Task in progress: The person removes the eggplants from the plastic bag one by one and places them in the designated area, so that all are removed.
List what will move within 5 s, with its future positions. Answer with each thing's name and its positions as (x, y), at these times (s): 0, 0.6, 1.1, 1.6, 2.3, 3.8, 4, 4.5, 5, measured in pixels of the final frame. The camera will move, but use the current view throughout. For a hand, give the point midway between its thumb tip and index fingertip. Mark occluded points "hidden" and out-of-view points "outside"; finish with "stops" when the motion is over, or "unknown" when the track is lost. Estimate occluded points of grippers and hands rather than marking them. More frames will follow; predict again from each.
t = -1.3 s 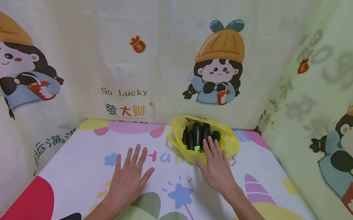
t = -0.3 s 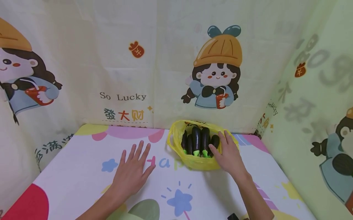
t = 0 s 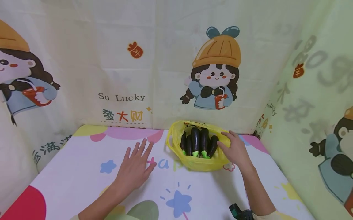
left hand: (152, 154) (157, 152) (160, 151) (162, 150) (163, 153) (165, 160) (166, 161) (167, 162) (167, 163)
right hand: (221, 139) (231, 141) (228, 140) (228, 141) (230, 140) (222, 156) (220, 157) (225, 154) (226, 152)

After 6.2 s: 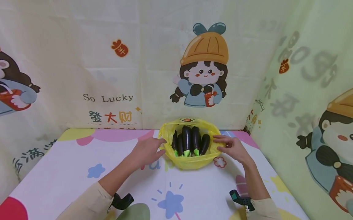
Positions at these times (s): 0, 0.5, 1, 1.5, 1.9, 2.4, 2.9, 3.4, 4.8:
dark purple eggplant: (186, 140) (186, 140) (186, 140) (186, 140) (186, 140) (187, 140) (187, 140) (186, 140) (179, 136)
left hand: (165, 149) (171, 144) (176, 141) (184, 139) (188, 138) (190, 139) (191, 138) (189, 137) (182, 134)

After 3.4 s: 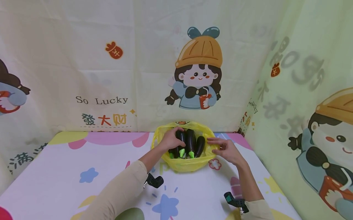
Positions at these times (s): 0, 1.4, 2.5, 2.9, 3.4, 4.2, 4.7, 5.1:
dark purple eggplant: (181, 142) (174, 139) (141, 145) (140, 147) (139, 150) (139, 153) stops
left hand: (185, 139) (177, 136) (141, 141) (141, 144) (141, 148) (140, 150) stops

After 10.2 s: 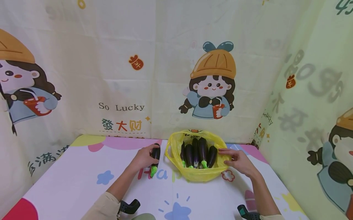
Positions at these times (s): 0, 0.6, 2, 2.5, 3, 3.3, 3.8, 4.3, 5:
left hand: (158, 156) (154, 153) (194, 145) (202, 146) (205, 147) (207, 148) (207, 148) (205, 146) (201, 146)

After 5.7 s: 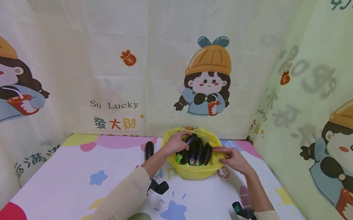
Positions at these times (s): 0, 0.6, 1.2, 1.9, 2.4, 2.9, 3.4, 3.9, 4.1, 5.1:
dark purple eggplant: (188, 146) (178, 145) (162, 144) (144, 147) (137, 152) (136, 156) (137, 158) (138, 158) (139, 159) (142, 158)
left hand: (191, 143) (181, 142) (164, 141) (145, 142) (139, 147) (138, 153) (140, 152) stops

